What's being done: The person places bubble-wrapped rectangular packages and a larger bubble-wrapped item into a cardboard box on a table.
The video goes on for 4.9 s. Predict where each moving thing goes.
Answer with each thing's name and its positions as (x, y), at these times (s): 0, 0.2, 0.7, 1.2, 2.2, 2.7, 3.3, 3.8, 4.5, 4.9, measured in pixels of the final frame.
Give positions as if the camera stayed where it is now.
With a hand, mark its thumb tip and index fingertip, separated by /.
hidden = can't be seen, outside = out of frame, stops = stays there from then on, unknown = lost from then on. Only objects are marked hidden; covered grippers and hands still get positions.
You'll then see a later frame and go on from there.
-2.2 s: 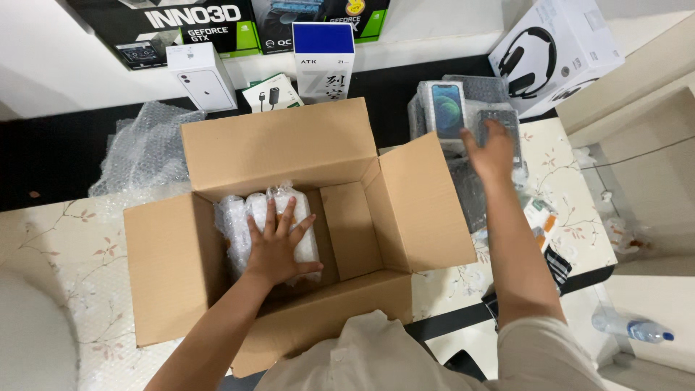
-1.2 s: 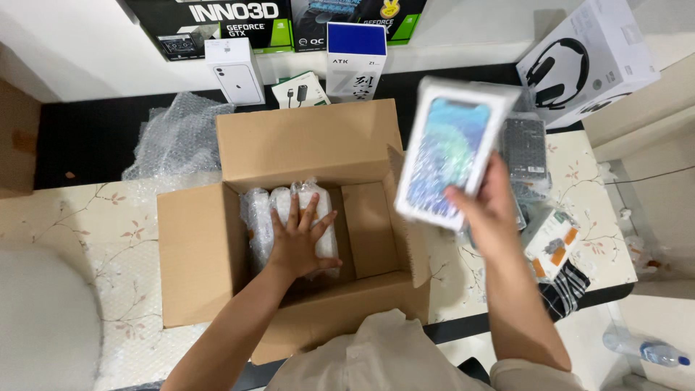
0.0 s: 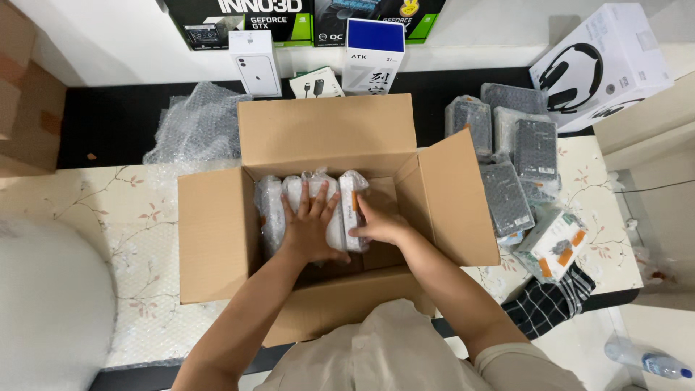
flat dark bubble-wrapped package: (504, 199) (504, 199) (504, 199) (504, 199) (438, 280) (452, 280) hidden hidden hidden hidden
wrapped white and blue adapter box: hidden hidden hidden hidden (487, 205) (486, 200) (450, 289) (448, 283) stops
bubble-wrapped white rectangular box: hidden hidden hidden hidden hidden hidden (478, 197) (476, 190) (403, 211) (381, 199)
left hand: (352, 262)/(337, 195) (350, 258)/(335, 193) (348, 272)/(355, 208) stops
right hand: (341, 232)/(355, 191) (338, 235)/(353, 196) (342, 234)/(354, 191) (560, 186)/(570, 164) (424, 285)/(455, 259) (479, 233)/(519, 211) (463, 265)/(475, 255) (466, 211)/(489, 216) (430, 238)/(450, 192) (372, 232)/(393, 196)

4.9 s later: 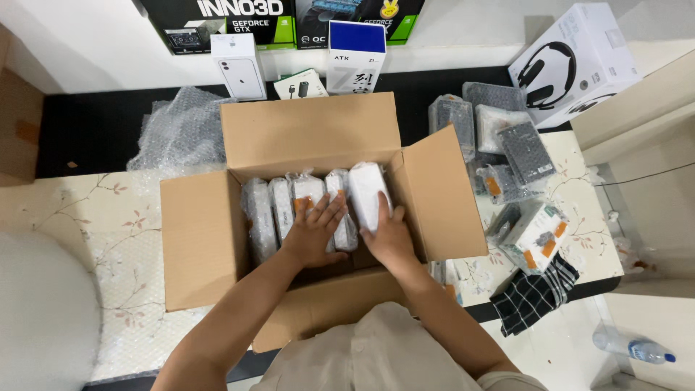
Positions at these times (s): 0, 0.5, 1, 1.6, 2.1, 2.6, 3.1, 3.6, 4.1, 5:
bubble-wrapped black box with barcode: (527, 152) (527, 152) (527, 152) (525, 146) (486, 189) (500, 207) (500, 207) (500, 207) (500, 207) hidden
bubble-wrapped white square package: (494, 126) (494, 126) (494, 126) (494, 126) (494, 126) (494, 126) (509, 125) (477, 194) (487, 201) (487, 201)
left hand: (346, 261)/(344, 208) (345, 258)/(344, 206) (354, 261)/(367, 212) (351, 256)/(362, 212) (351, 253)/(364, 210) (353, 255)/(366, 209) (356, 253)/(366, 208) (355, 249)/(367, 208) (354, 249)/(366, 207) (363, 244)/(375, 202)
right hand: (362, 231)/(381, 195) (346, 243)/(369, 189) (355, 258)/(372, 193) (502, 174)/(544, 144) (462, 224)/(489, 194) (491, 182)/(491, 172) (482, 153)/(500, 123) (459, 237)/(466, 204) (501, 207)/(505, 173) (484, 198)/(557, 143)

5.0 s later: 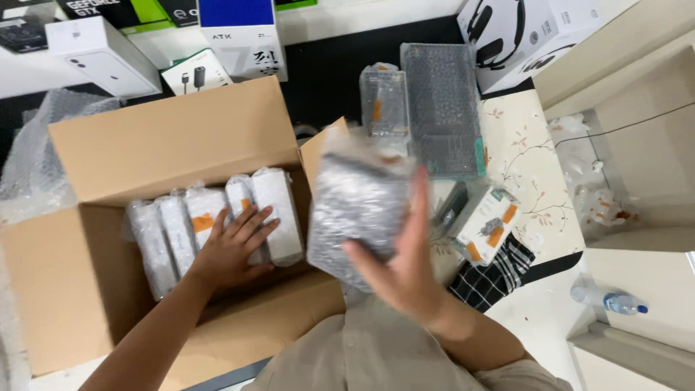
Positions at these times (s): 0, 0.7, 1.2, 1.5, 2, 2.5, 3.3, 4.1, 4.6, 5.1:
bubble-wrapped dark package with crossed orange tape: (358, 212) (294, 197) (285, 199) (300, 209) (296, 210) (302, 206) hidden (275, 201) (283, 260) (196, 262)
bubble-wrapped grey package with two orange tape strips: (384, 103) (384, 103) (384, 103) (384, 103) (375, 100) (391, 120) (278, 201) (318, 182) (294, 218) (225, 221)
wrapped white and green charger box: hidden hidden hidden hidden hidden (358, 109) (358, 109) (358, 109) (358, 109) (377, 101)
left hand: (274, 269)/(277, 222) (273, 270)/(273, 227) (302, 255)/(300, 211) (302, 257)/(299, 212) (301, 254)/(304, 206) (312, 247)/(306, 211) (304, 250)/(306, 207) (238, 182)/(275, 168) (241, 187)/(289, 178) (175, 167)/(222, 179)
right hand: (341, 247)/(418, 171) (295, 216)/(294, 176) (298, 240)/(279, 207) (398, 122)/(408, 114) (362, 128)/(403, 113) (392, 136)/(384, 127) (291, 222)/(284, 182) (321, 205)/(360, 151) (309, 214)/(304, 186) (364, 138)/(382, 104)

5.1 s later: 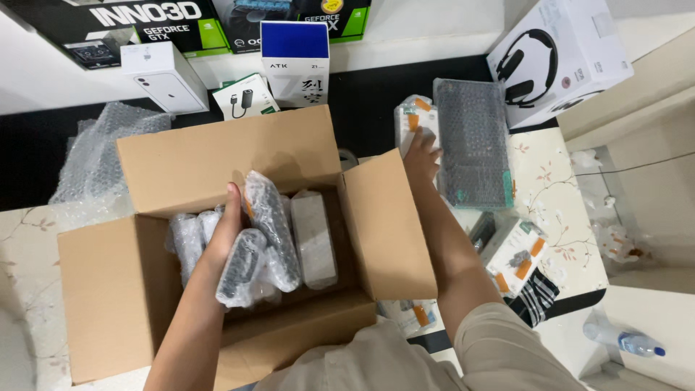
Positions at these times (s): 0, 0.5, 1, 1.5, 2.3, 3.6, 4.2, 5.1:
bubble-wrapped dark package with crossed orange tape: (242, 268) (247, 269) (250, 270) (252, 269) (220, 318) stops
bubble-wrapped grey package with two orange tape strips: (271, 230) (258, 217) (259, 216) (257, 213) (252, 217) (238, 237) (238, 237) (191, 264)
wrapped white and green charger box: (417, 126) (410, 117) (391, 126) (375, 124) (344, 213) (337, 219) (332, 207) (333, 225)
left hand: (238, 176)/(271, 189) (254, 198)/(235, 211) (251, 197)/(234, 208) (251, 196)/(231, 206) (257, 204)/(224, 201) (303, 268)/(302, 238) (303, 244)/(306, 225) (249, 265)/(223, 263)
right hand: (401, 160)/(422, 129) (443, 161)/(456, 138) (383, 137)/(416, 147) (375, 142)/(395, 128) (344, 250)/(358, 196) (329, 264)/(335, 239) (323, 236)/(316, 225) (488, 165)/(508, 174)

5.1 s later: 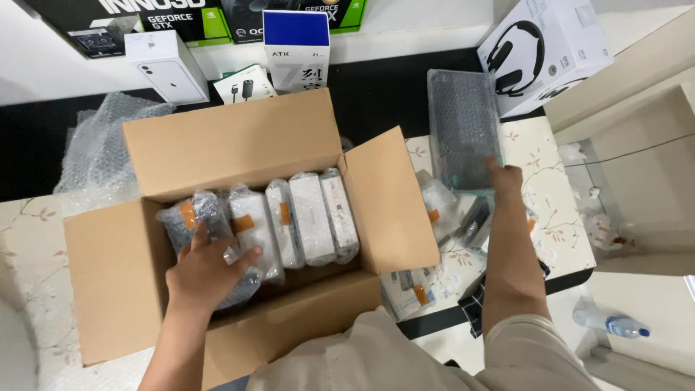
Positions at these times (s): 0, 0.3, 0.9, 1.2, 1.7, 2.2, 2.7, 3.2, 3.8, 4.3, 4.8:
bubble-wrapped dark package with crossed orange tape: (234, 298) (234, 298) (234, 298) (234, 298) (234, 298) (234, 298) (234, 298) (203, 320) (215, 308) (208, 315) (215, 313)
bubble-wrapped grey package with two orange tape strips: (206, 244) (210, 237) (212, 243) (193, 256) (106, 377) (144, 357) (162, 352) (122, 270) (109, 263) (115, 265) (139, 264)
bubble-wrapped keyboard box: (466, 130) (467, 130) (493, 91) (507, 57) (273, 227) (259, 236) (252, 237) stops
left hand: (261, 248)/(234, 248) (233, 236)/(168, 212) (233, 268)/(152, 237) (215, 286)/(174, 241) (99, 390)/(127, 342) (133, 375)/(147, 335) (148, 366)/(165, 336) (111, 286)/(113, 260) (98, 278)/(97, 258) (102, 275)/(100, 255) (126, 273)/(122, 257)
right hand: (486, 156)/(504, 165) (474, 160)/(511, 164) (507, 130)/(531, 126) (533, 121)/(582, 96) (316, 219)/(301, 163) (286, 226)/(275, 188) (297, 276)/(262, 238) (224, 319)/(199, 320) (257, 305)/(252, 295) (242, 328)/(246, 318) (243, 314)/(267, 315)

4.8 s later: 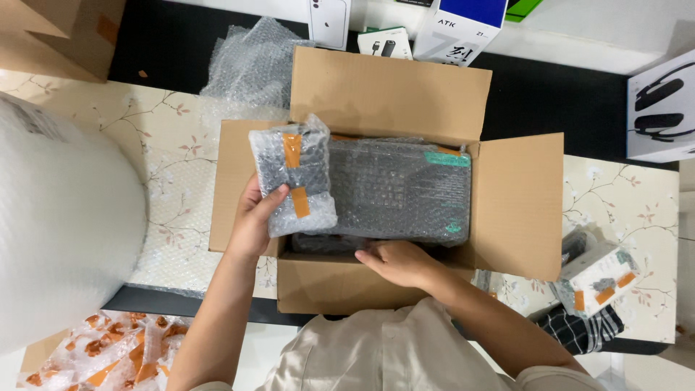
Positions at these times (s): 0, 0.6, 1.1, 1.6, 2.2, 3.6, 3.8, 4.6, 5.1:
wrapped white and blue adapter box: (486, 292) (486, 292) (486, 292) (486, 292) (486, 292) (486, 292) (486, 292) (538, 312) (449, 241)
bubble-wrapped grey package with two orange tape strips: (294, 178) (285, 176) (354, 230) (350, 242) (392, 240) (416, 251) stops
left hand: (285, 182)/(282, 167) (278, 184)/(275, 170) (329, 237)/(339, 211) (337, 259)/(340, 229) (348, 256)/(347, 220) (410, 294)/(383, 265) (401, 288)/(387, 260) (385, 281)/(379, 250) (353, 266)/(345, 238)
right hand: (358, 254)/(367, 263) (340, 256)/(354, 252) (422, 240)/(408, 220) (371, 264)/(361, 248) (437, 250)/(423, 237) (431, 282)/(427, 262) (560, 302)/(538, 305) (532, 305)/(559, 284) (472, 265)/(475, 232)

